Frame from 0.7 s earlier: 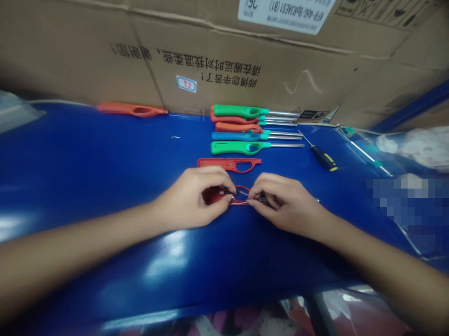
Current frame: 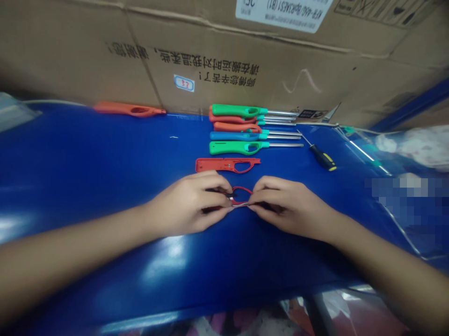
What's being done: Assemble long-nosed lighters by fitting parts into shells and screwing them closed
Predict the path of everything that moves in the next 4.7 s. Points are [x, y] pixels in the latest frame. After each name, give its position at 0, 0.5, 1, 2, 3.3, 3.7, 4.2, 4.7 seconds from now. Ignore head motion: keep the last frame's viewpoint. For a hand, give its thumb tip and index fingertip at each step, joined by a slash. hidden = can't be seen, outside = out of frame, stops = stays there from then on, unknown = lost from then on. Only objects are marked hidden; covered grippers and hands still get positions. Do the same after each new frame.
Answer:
left hand: [230, 208]/[232, 209] [229, 209]/[234, 208] [229, 209]/[237, 207] [230, 209]/[244, 207] [232, 209]/[239, 205] stops
right hand: [255, 208]/[248, 209] [256, 209]/[249, 209] [255, 206]/[249, 207] [256, 202]/[259, 200] [255, 202]/[250, 203] [251, 202]/[252, 203] stops

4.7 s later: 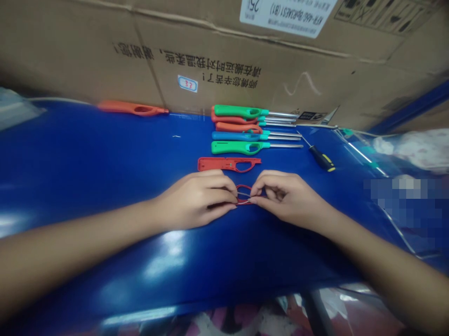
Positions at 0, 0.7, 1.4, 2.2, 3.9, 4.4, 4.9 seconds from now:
red lighter shell half with metal nozzle: [243, 197] [243, 197] [244, 196] [245, 190] stops
left hand: [234, 206]/[240, 205] [234, 204]/[239, 203] [234, 204]/[239, 204] [229, 204]/[239, 196] [227, 197]/[241, 192] stops
right hand: [253, 198]/[254, 200] [254, 197]/[254, 201] [254, 197]/[256, 201] [260, 197]/[262, 199] [336, 136]/[340, 134] [334, 134]/[339, 131] [335, 129]/[341, 125]

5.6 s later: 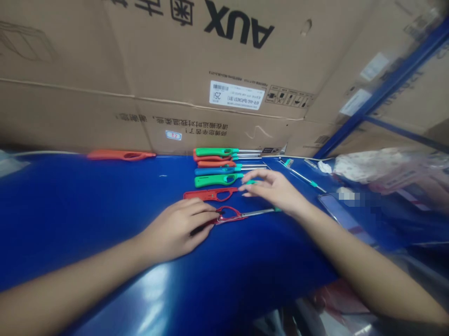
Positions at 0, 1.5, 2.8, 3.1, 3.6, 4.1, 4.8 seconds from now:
small green plastic trigger: [250, 184] [240, 198] [230, 212] [226, 213] stops
right hand: [245, 186]/[246, 180] [238, 191]/[242, 193] [240, 212]/[237, 215] [235, 215]/[233, 219] [234, 218]/[233, 222] [234, 221]/[231, 224] [237, 220]/[229, 217]

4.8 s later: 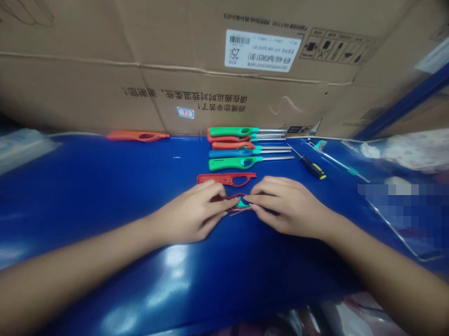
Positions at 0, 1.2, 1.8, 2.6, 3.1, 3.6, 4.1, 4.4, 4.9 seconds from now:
clear lighter gas tank: hidden hidden hidden [294, 148] [257, 152] [225, 209] [227, 192] [225, 196] [225, 196]
left hand: [225, 212]/[240, 204] [224, 214]/[235, 201] [221, 213]/[235, 203] [221, 210]/[235, 203] [221, 211]/[236, 204] [226, 214]/[235, 192] [221, 196]/[225, 192] [224, 199]/[226, 196] [228, 202]/[232, 191]
right hand: [254, 209]/[245, 204] [305, 148]/[298, 142] [312, 147]/[315, 144] [288, 152]/[283, 150] [253, 156]/[253, 154] [229, 214]/[229, 209] [249, 212]/[245, 205] [244, 213]/[240, 214] [243, 202]/[245, 200]

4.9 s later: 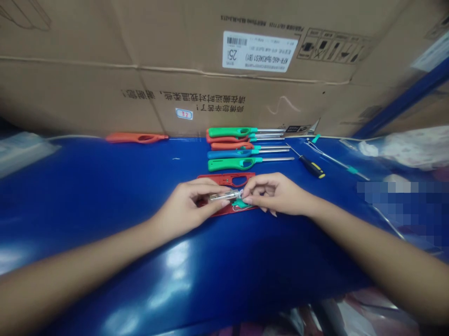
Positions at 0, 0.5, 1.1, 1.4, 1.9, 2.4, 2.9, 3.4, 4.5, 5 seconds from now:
right hand: [243, 202]/[245, 200] [243, 196]/[246, 197] [242, 195]/[244, 196] [242, 196]/[244, 196] [243, 196]/[245, 197] [243, 194]/[245, 197] [242, 193]/[245, 196] stops

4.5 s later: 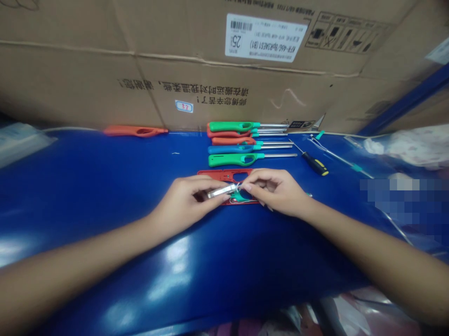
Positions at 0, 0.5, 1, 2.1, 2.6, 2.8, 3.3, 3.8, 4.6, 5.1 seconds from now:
clear lighter gas tank: [222, 191] [221, 193] [222, 194] [226, 192] [227, 191] [227, 191] [224, 193] [224, 191] [217, 196] [219, 201]
left hand: [228, 198]/[230, 188] [228, 199]/[232, 192] [228, 200]/[233, 192] [230, 198]/[233, 191] [230, 199]/[232, 194] [231, 200]/[233, 194] [229, 199]/[234, 191] [229, 198]/[232, 191] [223, 201]/[227, 196] [225, 209]/[228, 198]
right hand: [242, 187]/[244, 190] [241, 188]/[243, 191] [241, 189]/[241, 193] [241, 190]/[244, 193] [242, 187]/[243, 189] [241, 189]/[241, 192] [239, 187]/[243, 192] [242, 185]/[244, 189] [249, 193]/[248, 192] [248, 199]/[247, 196]

